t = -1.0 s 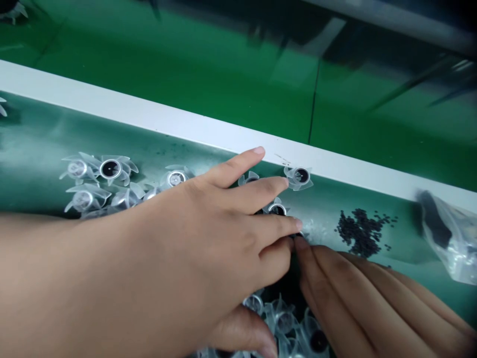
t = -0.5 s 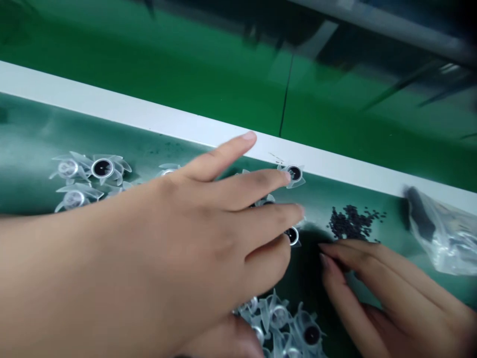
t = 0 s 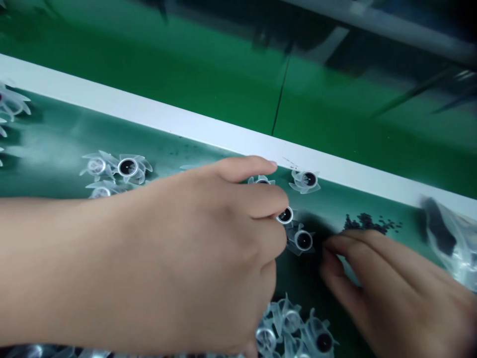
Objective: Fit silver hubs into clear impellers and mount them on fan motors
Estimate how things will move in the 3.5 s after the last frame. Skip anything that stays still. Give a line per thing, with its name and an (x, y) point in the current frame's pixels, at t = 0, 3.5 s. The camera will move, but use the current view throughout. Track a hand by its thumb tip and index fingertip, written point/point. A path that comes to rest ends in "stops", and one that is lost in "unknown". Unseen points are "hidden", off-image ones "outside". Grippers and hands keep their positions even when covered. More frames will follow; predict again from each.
left hand: (271, 329)/(237, 265) (273, 345)/(262, 234)
right hand: (332, 268)/(327, 252) (300, 214)/(297, 219)

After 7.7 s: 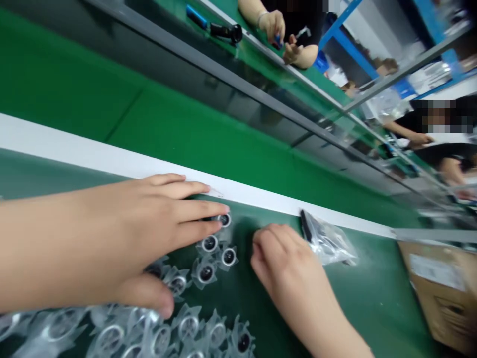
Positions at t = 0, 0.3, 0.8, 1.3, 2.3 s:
left hand: (176, 307)/(223, 229) (180, 311)/(222, 231) (185, 310)/(226, 230) (186, 309)/(217, 236) (186, 304)/(219, 231)
right hand: (258, 243)/(256, 252) (249, 231)/(249, 240) (237, 229)/(237, 232) (229, 235)/(223, 228) (234, 232)/(228, 231)

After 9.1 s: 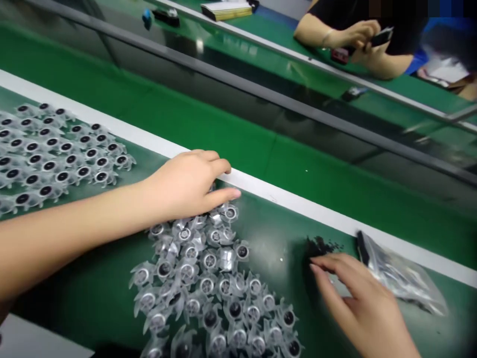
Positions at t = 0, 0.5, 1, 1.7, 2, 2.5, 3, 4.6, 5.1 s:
clear impeller with silver hub: hidden hidden (296, 215) (295, 224) (300, 223) (358, 248) (387, 261) (366, 242) (326, 236)
left hand: (235, 196)/(225, 179) (262, 208)/(245, 200) (312, 256)/(308, 203) (316, 271)/(293, 214) (308, 276)/(296, 213) (155, 178)/(179, 157) (231, 233)/(233, 190) (311, 187)/(329, 141) (302, 227)/(351, 202)

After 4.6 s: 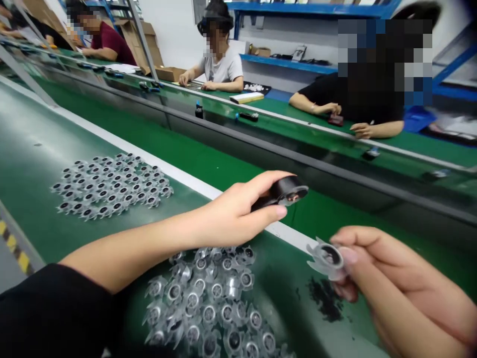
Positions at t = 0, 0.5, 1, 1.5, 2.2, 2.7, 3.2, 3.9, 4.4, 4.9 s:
clear impeller with silver hub: (328, 259) (306, 257) (310, 265) (275, 237) hidden hidden hidden hidden hidden hidden
black handheld fan motor body: (283, 193) (307, 237) (310, 250) (274, 231) (159, 144) stops
clear impeller with silver hub: hidden hidden hidden hidden hidden (254, 254) (260, 245) (255, 246) (279, 250) (287, 262)
left hand: (284, 214)/(295, 187) (284, 245)/(314, 228) (271, 240)/(318, 237) (277, 243)/(273, 230) (249, 228)/(269, 242) (249, 255)/(266, 260) (258, 231)/(271, 224) (261, 230)/(264, 212) (280, 261)/(302, 246) (295, 299)/(309, 275)
right hand: (338, 249)/(330, 243) (309, 248)/(321, 242) (312, 251)/(326, 244) (320, 248)/(317, 245) (309, 299)/(303, 290) (314, 294)/(300, 292) (300, 252)/(300, 261) (298, 253)/(297, 267) (295, 263)/(292, 268) (301, 271)/(296, 275)

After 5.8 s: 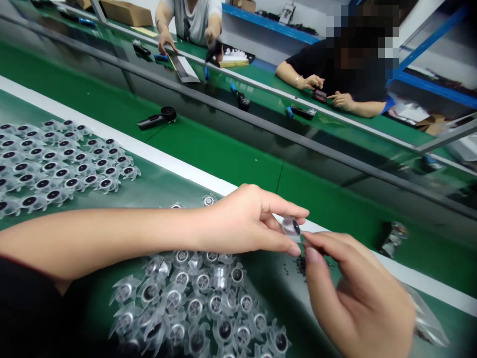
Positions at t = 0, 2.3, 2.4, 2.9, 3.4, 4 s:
clear impeller with silver hub: (291, 228) hidden (361, 277) (360, 280) (334, 281) (322, 275)
black handheld fan motor body: (393, 239) (329, 236) (333, 243) (337, 251) (323, 254) (314, 253)
left hand: (305, 259)/(310, 222) (318, 259)/(356, 221) (321, 264)/(368, 226) (333, 291)/(374, 236) (326, 306)/(327, 233) (320, 297)/(309, 237)

